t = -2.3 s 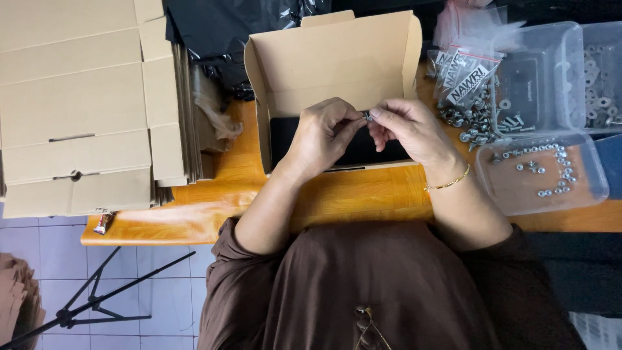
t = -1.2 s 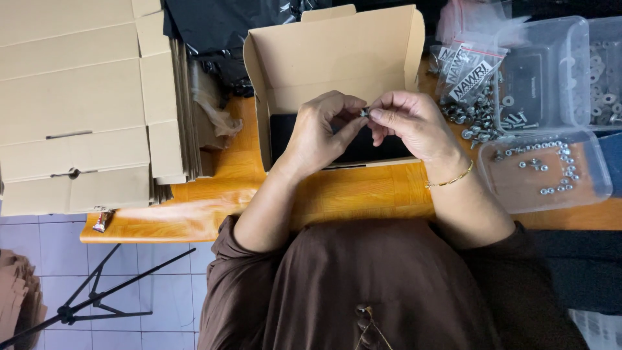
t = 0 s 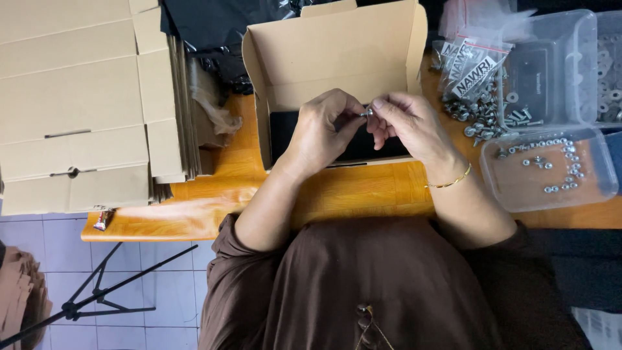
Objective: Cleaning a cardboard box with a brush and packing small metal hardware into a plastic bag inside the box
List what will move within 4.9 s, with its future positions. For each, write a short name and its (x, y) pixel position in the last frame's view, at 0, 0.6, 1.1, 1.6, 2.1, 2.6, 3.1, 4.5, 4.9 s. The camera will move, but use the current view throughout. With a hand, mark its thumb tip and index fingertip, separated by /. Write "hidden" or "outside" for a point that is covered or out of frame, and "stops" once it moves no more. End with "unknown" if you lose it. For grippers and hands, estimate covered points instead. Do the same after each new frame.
small silver bolt with nut: (366, 113) (369, 114) (371, 115) (367, 117) (355, 136) (356, 130) hidden (356, 139) (356, 139)
left hand: (362, 120)/(360, 113) (364, 121)/(361, 115) (365, 124)/(362, 117) (365, 125)/(363, 114) (332, 145)/(334, 130) (330, 130)/(337, 126) (334, 131)/(336, 125) (327, 95)/(328, 93) (312, 131)/(309, 114)
right hand: (372, 100)/(368, 117) (374, 98)/(369, 116) (371, 103)/(371, 123) (369, 113)/(364, 118) (359, 132)/(357, 125) (358, 133)/(353, 123) (357, 130)/(356, 118) outside outside

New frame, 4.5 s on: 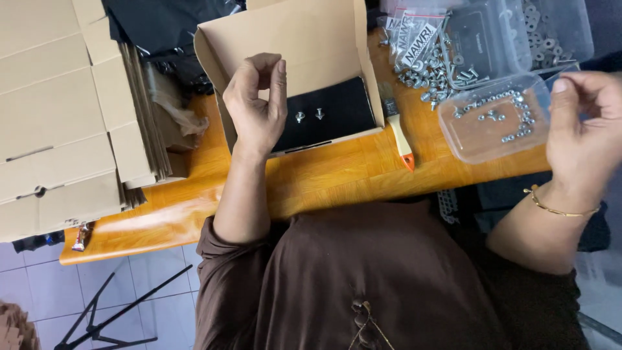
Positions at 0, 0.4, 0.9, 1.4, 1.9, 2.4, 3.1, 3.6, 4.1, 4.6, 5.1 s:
small clear zip bag: hidden hidden hidden hidden hidden hidden hidden outside outside (332, 93) (295, 16)
left hand: (279, 64)/(279, 63) (268, 99)/(261, 81) (280, 126)/(274, 118) (297, 135)/(282, 117) (312, 135)/(302, 123) (314, 131)/(304, 122) (314, 130)/(307, 125) (315, 132)/(309, 127) (313, 131)/(309, 128) (337, 112)/(313, 105) (297, 40)/(274, 18)
right hand: (566, 82)/(563, 79) (605, 90)/(594, 90) (598, 92)/(596, 90) (496, 68)/(495, 68) outside (427, 4)/(419, 6) (419, 2)/outside outside outside (331, 67)/(324, 52) (322, 48)/(318, 50)

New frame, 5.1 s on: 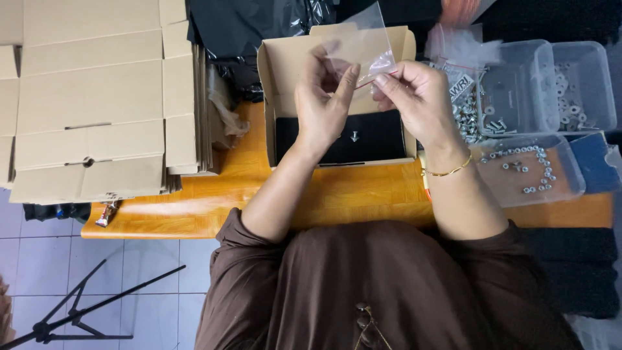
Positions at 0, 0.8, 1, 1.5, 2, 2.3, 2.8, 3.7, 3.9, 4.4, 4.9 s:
small silver bolt with nut: (355, 136) (355, 136) (355, 136) (355, 136) (355, 136) (355, 136) (355, 136) (355, 136) (352, 131) (346, 116) (338, 97)
small clear zip bag: (358, 49) (357, 97) (349, 78) (340, 101) (346, 109) (340, 103) (331, 100) (329, 98) (331, 98) (333, 101) (334, 104)
left hand: (356, 69)/(338, 47) (358, 104)/(343, 95) (359, 99)/(345, 98) (337, 92)/(336, 96) (358, 137)/(342, 98) (345, 124)/(329, 100) (338, 114)/(321, 94) (332, 113)/(312, 94) (336, 115)/(317, 93) (338, 118)/(320, 95) (348, 123)/(330, 101)
right hand: (376, 80)/(371, 81) (352, 89)/(364, 95) (351, 82)/(359, 90) (349, 89)/(357, 91) (338, 104)/(340, 90) (348, 94)/(340, 91) (328, 102)/(335, 91) (346, 121)/(354, 114) (344, 128)/(352, 120) (353, 110)/(353, 107) (340, 94)/(340, 86)

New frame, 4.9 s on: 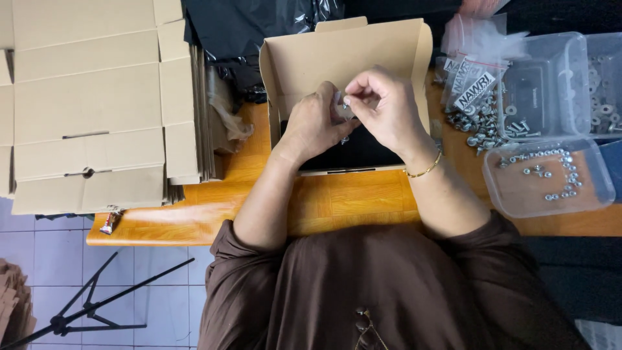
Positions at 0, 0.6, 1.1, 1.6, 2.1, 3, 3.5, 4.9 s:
small silver bolt with nut: (345, 139) (345, 139) (345, 139) hidden hidden (339, 101) hidden hidden
small clear zip bag: (341, 107) (338, 109) (332, 101) (328, 99) (330, 100) (338, 108) (336, 99) (344, 105)
left hand: (356, 127)/(337, 103) (350, 127)/(339, 103) (339, 109)/(319, 91) (339, 107)/(319, 90) (342, 109)/(321, 92) (350, 122)/(338, 100) (350, 113)/(336, 93) (345, 98)/(346, 96)
right hand: (347, 98)/(348, 90) (338, 106)/(340, 100) (354, 93)/(352, 85) (338, 137)/(345, 128) (347, 124)/(351, 117) (337, 98)/(342, 93) (328, 112)/(340, 97) (356, 84)/(365, 63)

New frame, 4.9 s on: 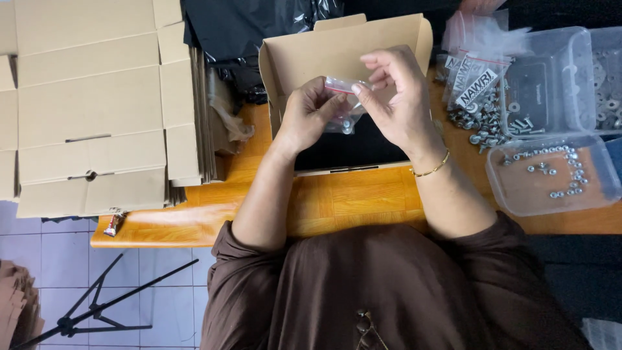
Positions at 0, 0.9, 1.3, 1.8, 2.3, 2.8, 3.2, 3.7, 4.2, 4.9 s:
small clear zip bag: (344, 105) (349, 107) (348, 103) (349, 102) (348, 100) (340, 100) (346, 107) (346, 98) (342, 96) (338, 93)
left hand: (345, 97)/(346, 96) (353, 110)/(349, 115) (350, 100)/(347, 106) (346, 93)/(347, 105) (346, 94)/(347, 97) (359, 114)/(336, 66) (360, 118)/(355, 80) (364, 109)/(343, 68) (358, 109)/(342, 88) (351, 109)/(345, 77)
right hand: (356, 84)/(364, 63) (357, 85)/(367, 91) (357, 82)/(368, 85) (358, 81)/(366, 89) (355, 84)/(362, 91) (347, 92)/(354, 96) (346, 99)/(349, 94) (349, 87)/(351, 86) (331, 104)/(337, 82) (333, 104)/(336, 110)

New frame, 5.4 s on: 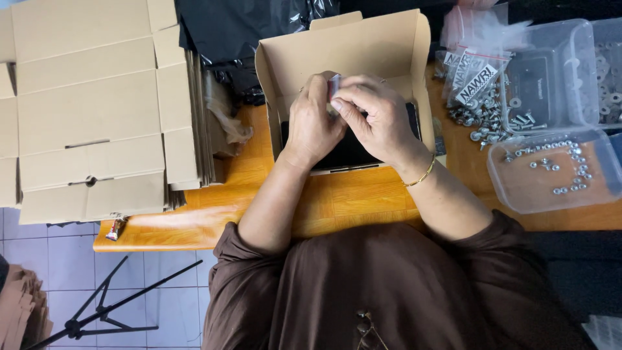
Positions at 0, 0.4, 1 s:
left hand: (350, 105)/(336, 78) (349, 110)/(337, 90) (351, 100)/(331, 89)
right hand: (334, 98)/(334, 103) (334, 101)/(342, 105) (369, 99)/(377, 94)

